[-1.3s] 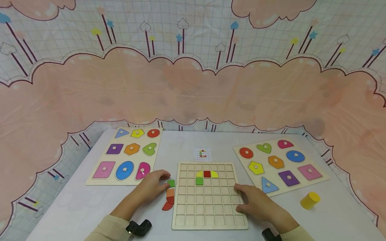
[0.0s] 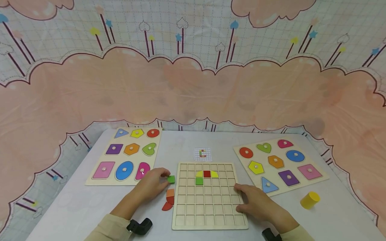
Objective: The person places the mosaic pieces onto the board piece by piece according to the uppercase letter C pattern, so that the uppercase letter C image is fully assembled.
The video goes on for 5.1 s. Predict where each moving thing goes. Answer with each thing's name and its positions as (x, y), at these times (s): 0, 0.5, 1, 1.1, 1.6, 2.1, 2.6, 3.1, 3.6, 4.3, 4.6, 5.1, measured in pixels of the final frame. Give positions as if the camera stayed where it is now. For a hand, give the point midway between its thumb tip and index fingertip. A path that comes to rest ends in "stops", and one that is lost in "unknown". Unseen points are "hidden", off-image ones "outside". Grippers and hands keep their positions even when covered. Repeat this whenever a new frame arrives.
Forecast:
green square tile: (171, 179) (179, 183) (186, 189) (188, 190) (193, 192) (197, 190) stops
left hand: (167, 179) (174, 183) (182, 188) (184, 189) (188, 191) (192, 189) (194, 189) (194, 189) (194, 190) (188, 187) (183, 187) (174, 190)

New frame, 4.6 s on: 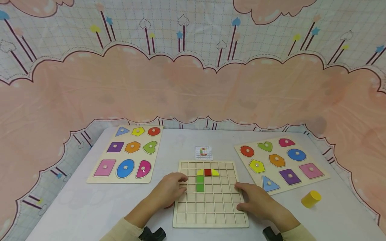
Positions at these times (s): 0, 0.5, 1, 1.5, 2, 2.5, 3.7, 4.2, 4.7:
left hand: (184, 185) (175, 188) (170, 189) (169, 189) (169, 189) (168, 189) (173, 188) (170, 188) (169, 192)

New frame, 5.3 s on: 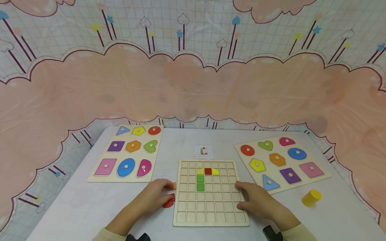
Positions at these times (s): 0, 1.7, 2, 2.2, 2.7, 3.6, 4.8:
red quarter-circle tile: (173, 197) (170, 195) (170, 194) (170, 193) (170, 193) (179, 191) (197, 195)
left hand: (170, 193) (170, 195) (170, 195) (170, 195) (171, 195) (180, 192) (197, 196)

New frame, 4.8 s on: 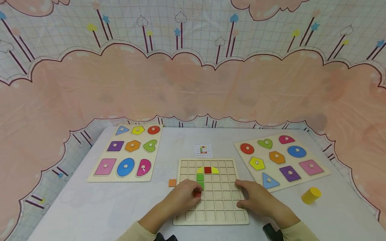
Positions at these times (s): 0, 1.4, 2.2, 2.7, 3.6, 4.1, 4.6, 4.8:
orange square tile: (173, 183) (173, 183) (173, 183) (173, 183) (172, 183) (179, 183) (193, 186) (198, 188)
left hand: (197, 195) (201, 195) (177, 187) (171, 186) (168, 184) (176, 183) (189, 185) (194, 187)

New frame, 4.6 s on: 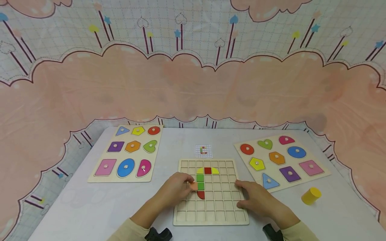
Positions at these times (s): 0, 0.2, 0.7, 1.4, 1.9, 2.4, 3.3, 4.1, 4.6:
orange square tile: (194, 186) (198, 188) (203, 191) (208, 194) stops
left hand: (189, 185) (194, 188) (200, 191) (204, 193) (204, 195) (205, 196) (197, 191) (178, 193) (169, 197)

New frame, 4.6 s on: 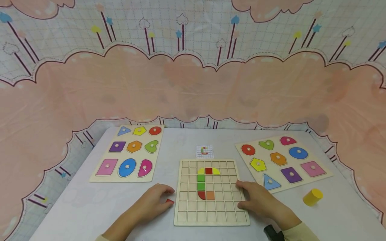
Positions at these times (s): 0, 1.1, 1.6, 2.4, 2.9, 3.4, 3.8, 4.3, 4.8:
red quarter-circle tile: (169, 202) (171, 199) (173, 193) (193, 190) (206, 193) (213, 195) (217, 196) stops
left hand: (170, 197) (168, 200) (172, 194) (191, 190) (203, 193) (210, 196) (214, 197) stops

